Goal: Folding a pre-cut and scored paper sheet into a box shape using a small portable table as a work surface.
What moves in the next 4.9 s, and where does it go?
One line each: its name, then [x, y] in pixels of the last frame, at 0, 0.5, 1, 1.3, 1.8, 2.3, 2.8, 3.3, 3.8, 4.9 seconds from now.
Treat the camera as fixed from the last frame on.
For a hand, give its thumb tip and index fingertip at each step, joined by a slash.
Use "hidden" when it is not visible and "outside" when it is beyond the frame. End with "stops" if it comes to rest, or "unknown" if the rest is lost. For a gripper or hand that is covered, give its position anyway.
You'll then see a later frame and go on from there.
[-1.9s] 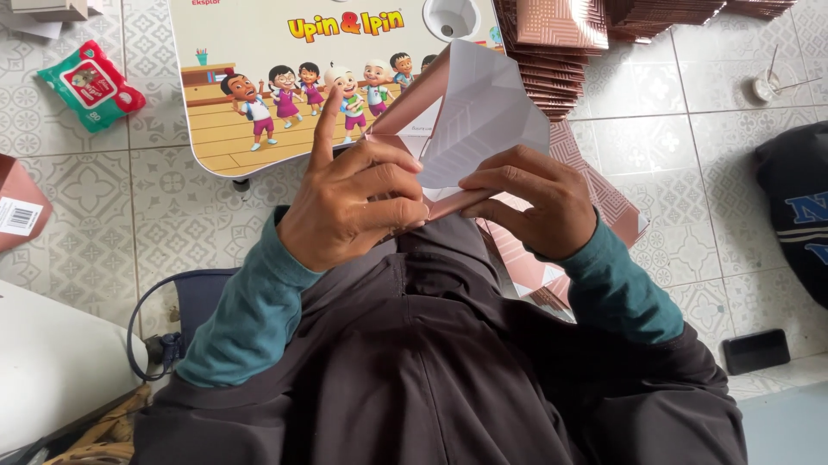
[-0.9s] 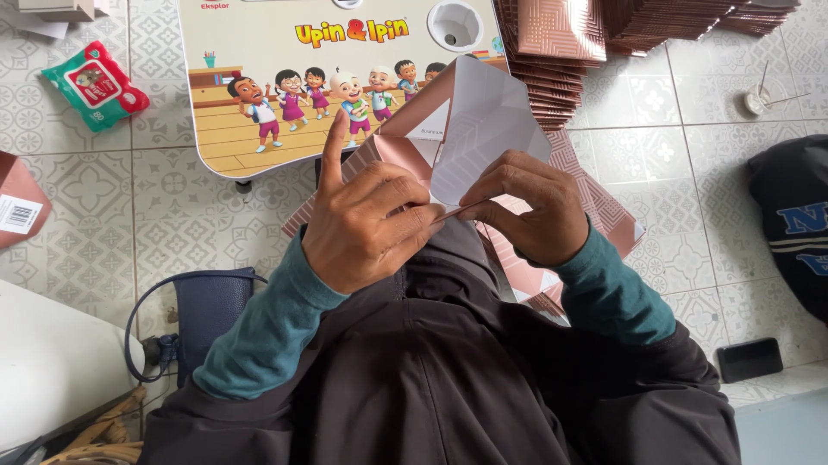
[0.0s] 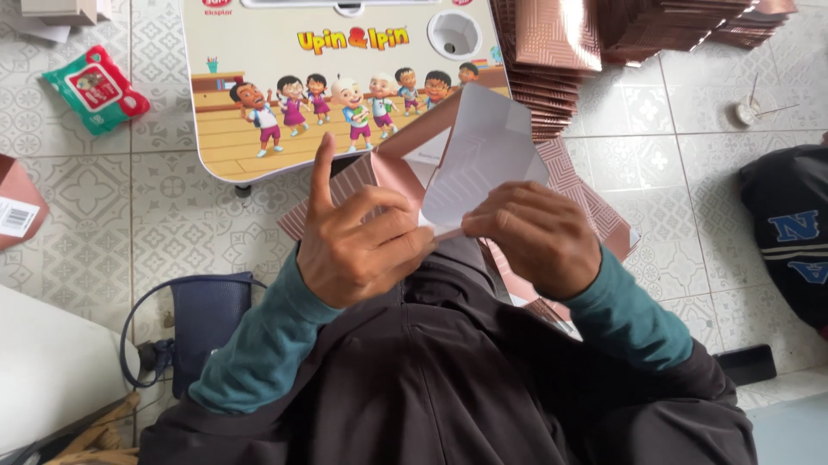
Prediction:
rose-gold patterned paper bag: [440, 174] [427, 214] [430, 240] [433, 242] [434, 242] [432, 247] [463, 224] [465, 182] [486, 190] [451, 186]
left hand: [436, 234]/[430, 233] [377, 184]/[396, 169] [397, 207]/[415, 204] [408, 214]/[424, 206] [401, 201]/[415, 198] [401, 204]/[417, 204] [416, 260]/[400, 151] [469, 249]/[448, 208] [460, 229]/[428, 255] [451, 282]/[456, 188]
right hand: [475, 225]/[469, 228] [445, 280]/[442, 260] [439, 185]/[446, 164] [444, 175]/[450, 168] [428, 185]/[434, 179] [414, 194]/[417, 191] [485, 148]/[493, 150] [527, 125]/[511, 106] [485, 273]/[462, 235] [465, 266]/[477, 197]

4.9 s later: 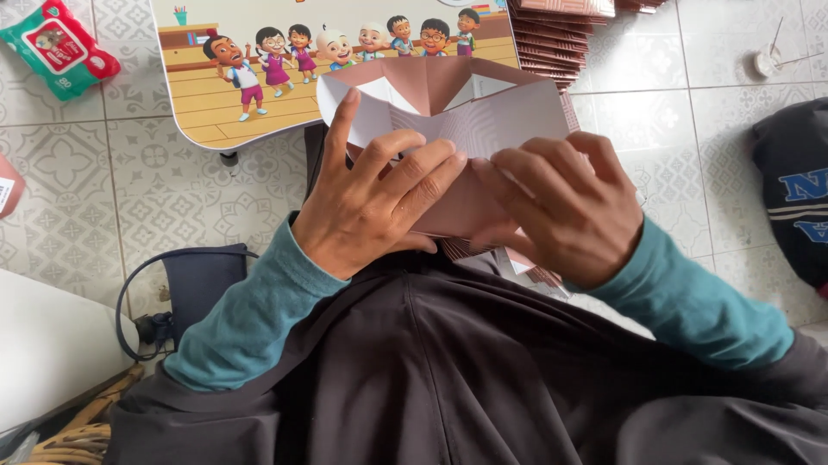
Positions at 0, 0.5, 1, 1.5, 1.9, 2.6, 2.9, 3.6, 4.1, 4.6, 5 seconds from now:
rose-gold patterned paper bag: [453, 149] [452, 143] [465, 137] [467, 131] [468, 130] [466, 124] [456, 92] [462, 93] [479, 130] [468, 177] [479, 209]
left hand: [452, 252]/[458, 150] [455, 238]/[452, 151] [451, 215]/[449, 180] [456, 188]/[443, 199] [451, 191]/[446, 202] [442, 159]/[445, 179] [487, 227]/[477, 148] [473, 175]/[480, 169] [478, 204]/[480, 188] [439, 149]/[458, 112] [452, 169]/[475, 151]
right hand: [468, 236]/[481, 160] [457, 227]/[472, 173] [463, 222]/[463, 182] [468, 203]/[465, 193] [466, 195]/[468, 202] [508, 190]/[508, 148] [501, 168]/[503, 147] [520, 165]/[503, 176] [498, 204]/[511, 198] [495, 305]/[480, 239] [504, 151]/[513, 109]

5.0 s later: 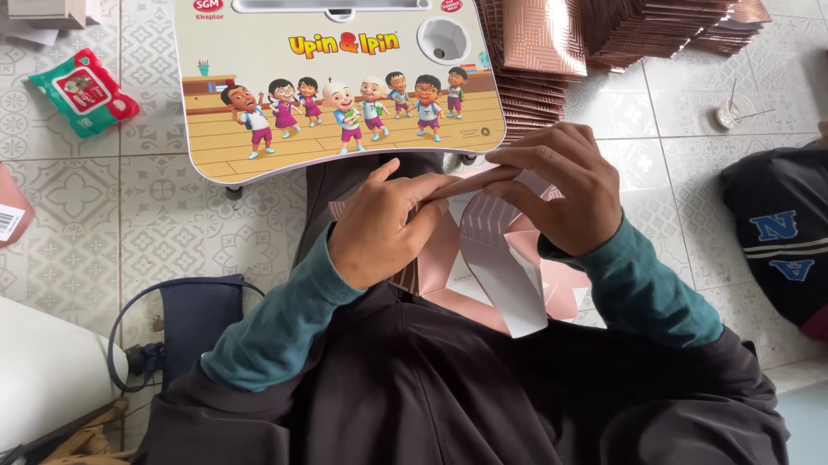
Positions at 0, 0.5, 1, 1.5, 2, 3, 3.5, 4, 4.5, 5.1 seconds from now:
rose-gold patterned paper bag: [466, 239] [473, 251] [467, 255] [463, 256] [369, 86] [352, 76] [360, 81] [361, 84] [355, 82] [357, 90]
left hand: [441, 203]/[462, 188] [451, 208]/[471, 193] [446, 207]/[461, 200] [440, 201]/[457, 196] [329, 225]/[220, 105] [316, 142]/[318, 106] [319, 143]/[330, 121] [313, 133]/[330, 125] [316, 117]/[323, 126] [316, 115]/[318, 119]
right hand: [487, 188]/[493, 153] [492, 184]/[498, 176] [456, 197]/[461, 200] [469, 188]/[462, 169] [500, 88]/[498, 75] [426, 111]/[418, 88] [422, 107]/[417, 98] [422, 107]/[414, 101] [413, 106]/[407, 107] [416, 102]/[418, 107]

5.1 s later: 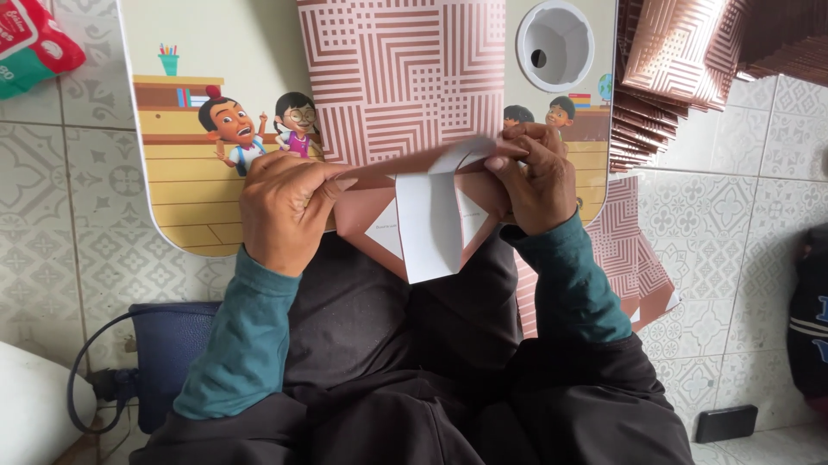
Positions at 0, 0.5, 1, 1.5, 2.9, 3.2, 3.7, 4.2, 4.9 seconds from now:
left hand: [345, 172]/[346, 174] [346, 144]/[327, 147] [357, 168]/[336, 162] [342, 152]/[322, 121] [417, 216]/[402, 166] [399, 188]/[386, 150] [337, 144]/[356, 127] [359, 143]/[369, 160] [399, 235]/[393, 192]
right hand: [493, 155]/[492, 157] [488, 138]/[505, 119] [490, 143]/[499, 117] [475, 176]/[470, 152] [418, 222]/[410, 182] [439, 210]/[429, 172] [477, 134]/[478, 113] [489, 164]/[463, 153] [417, 190]/[409, 155]

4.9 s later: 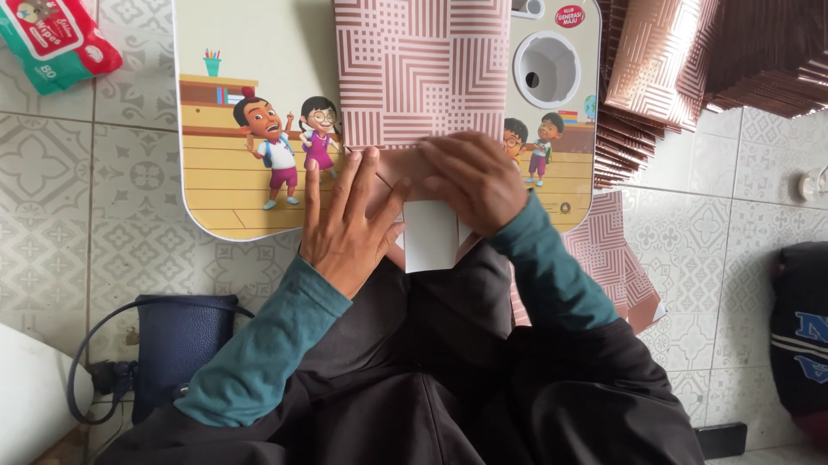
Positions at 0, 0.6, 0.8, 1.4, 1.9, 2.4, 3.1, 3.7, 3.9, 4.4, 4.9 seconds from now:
rose-gold patterned paper bag: [422, 116] [425, 130] [427, 130] [429, 129] [430, 115] [429, 116] [428, 129] [429, 137] [434, 126] [431, 117] [431, 128]
left hand: [409, 219]/[406, 179] [409, 220]/[404, 177] [420, 247]/[409, 180] [379, 229]/[403, 210] [413, 223]/[387, 212] [404, 184]/[408, 170] [406, 172]/[408, 176] [405, 178]/[405, 181] [409, 173]/[406, 178] [447, 202]/[461, 159] [432, 201]/[456, 166]
right hand: [428, 177]/[422, 146] [474, 166]/[474, 142] [491, 173]/[489, 152] [460, 256]/[464, 203] [468, 220]/[476, 209] [462, 188]/[475, 181] [373, 223]/[360, 208] [480, 224]/[470, 208] [493, 225]/[483, 204] [451, 219]/[466, 176] [482, 250]/[487, 210]

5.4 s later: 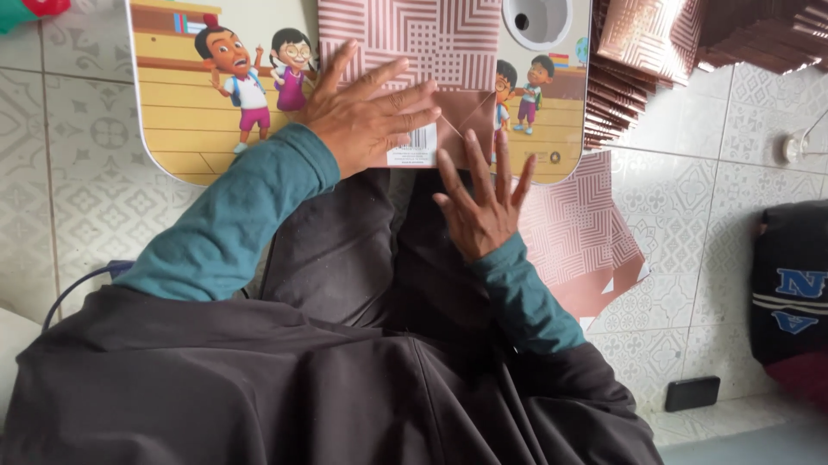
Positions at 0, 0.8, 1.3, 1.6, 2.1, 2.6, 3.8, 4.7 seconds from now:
rose-gold patterned paper bag: [409, 70] [410, 55] [407, 56] [407, 49] [413, 68] [423, 147] [635, 105] [601, 44]
left hand: [405, 136]/[436, 107] [414, 123]/[430, 79] [414, 155]/[435, 95] [416, 164]/[428, 91] [365, 152]/[386, 148] [515, 245]/[510, 244] [545, 177]/[527, 174] [562, 36]/[569, 17]
right hand: [432, 189]/[437, 150] [343, 180]/[351, 146] [451, 162]/[455, 129] [464, 153]/[467, 141] [498, 174]/[491, 160] [498, 224]/[489, 199] [671, 180]/[657, 188] [642, 44]/[654, 38]

